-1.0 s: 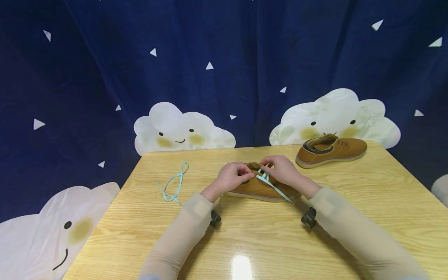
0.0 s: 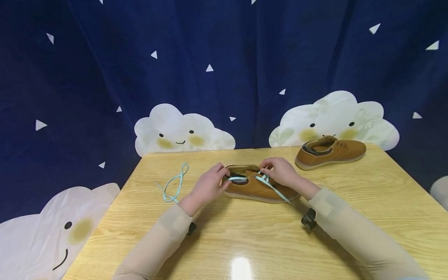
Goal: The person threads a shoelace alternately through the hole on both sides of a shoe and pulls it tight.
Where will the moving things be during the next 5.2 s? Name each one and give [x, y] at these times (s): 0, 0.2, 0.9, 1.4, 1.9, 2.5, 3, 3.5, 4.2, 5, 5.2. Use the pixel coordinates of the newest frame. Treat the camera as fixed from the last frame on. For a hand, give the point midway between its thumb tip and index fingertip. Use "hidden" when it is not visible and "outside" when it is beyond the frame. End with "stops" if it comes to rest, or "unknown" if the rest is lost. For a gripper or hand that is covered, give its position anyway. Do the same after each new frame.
left hand: [232, 179] [230, 178] [213, 172] [205, 159] [216, 148] [245, 164] [250, 172] [253, 170] [256, 167] stops
right hand: [263, 170] [263, 170] [262, 170] [263, 170] [264, 170] [263, 168] [263, 168] [263, 168] [263, 169] [259, 162] [259, 161]

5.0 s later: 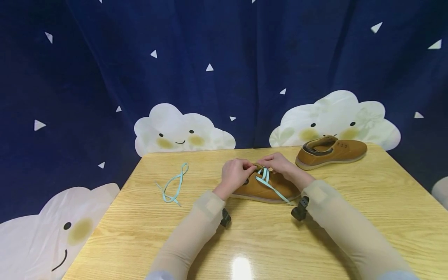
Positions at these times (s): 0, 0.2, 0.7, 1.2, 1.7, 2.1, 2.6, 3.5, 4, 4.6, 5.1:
brown suede shoe: [263, 187] [263, 186] [264, 187] [263, 187] [264, 186] [264, 186] [263, 186] [263, 186] [263, 185] [256, 177] [250, 167]
light blue shoelace: [265, 177] [265, 176] [265, 176] [265, 175] [265, 174] [265, 175] [251, 154] stops
left hand: [256, 167] [255, 165] [257, 164] [257, 164] [257, 165] [257, 165] [257, 165] [241, 168] [238, 175] [232, 168] [229, 160]
right hand: [259, 162] [260, 161] [273, 154] [301, 142] [320, 137] [315, 145] [297, 167] [289, 175] [288, 184] [280, 175] [274, 166]

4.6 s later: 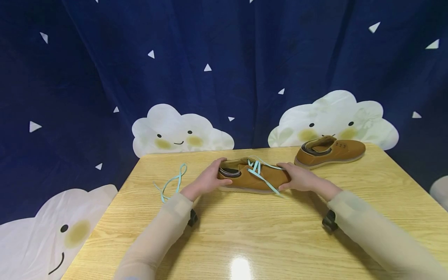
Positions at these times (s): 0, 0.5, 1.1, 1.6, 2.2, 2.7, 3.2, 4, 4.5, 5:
brown suede shoe: [255, 177] [249, 168] [247, 164] stops
brown suede shoe: [330, 153] [330, 153] [330, 153] [330, 153] [330, 153] [329, 153] [330, 153] [331, 156] [331, 157] [334, 167]
left hand: [231, 169] [227, 161] [226, 156] [225, 157] [239, 156] [253, 164] [261, 168] [273, 161] [286, 151] [294, 157]
right hand: [279, 176] [272, 167] [271, 163] [280, 146] [319, 142] [331, 149] [334, 150] [333, 156] [338, 157] [341, 164]

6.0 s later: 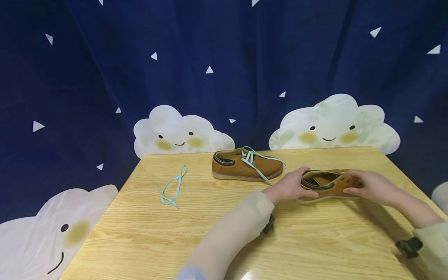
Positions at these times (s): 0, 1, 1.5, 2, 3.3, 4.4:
brown suede shoe: [338, 186] [335, 186] [334, 188] [317, 194] [260, 197] [254, 194]
left hand: [316, 180] [316, 182] [312, 186] [296, 194] [239, 191] [211, 171]
right hand: [343, 183] [351, 184] [347, 186] [333, 193] [282, 197] [275, 194]

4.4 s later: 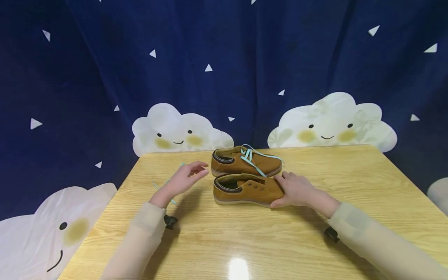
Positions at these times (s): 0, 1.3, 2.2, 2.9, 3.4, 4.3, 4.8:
light blue shoelace: [172, 201] [172, 185] [169, 182] [200, 183] [205, 185] [209, 187] [210, 186]
left hand: [211, 169] [156, 188] [167, 152] [215, 167] [248, 191] [262, 198] [264, 196]

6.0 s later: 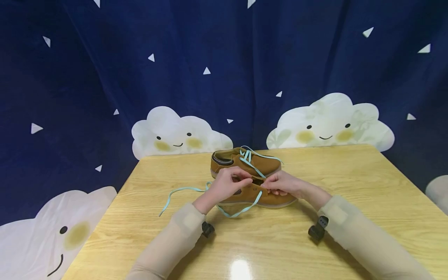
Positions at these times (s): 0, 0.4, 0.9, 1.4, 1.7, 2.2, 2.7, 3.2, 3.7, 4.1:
light blue shoelace: [227, 214] [232, 211] [239, 202] [247, 199] [254, 200] [261, 192] [268, 186] [276, 185] [272, 187] [269, 187]
left hand: [253, 180] [253, 186] [253, 186] [253, 187] [253, 186] [252, 187] [253, 187] [248, 167] [255, 176] [253, 173]
right hand: [266, 190] [264, 186] [276, 166] [299, 149] [311, 143] [335, 132] [361, 121] [344, 127] [306, 144] [285, 156]

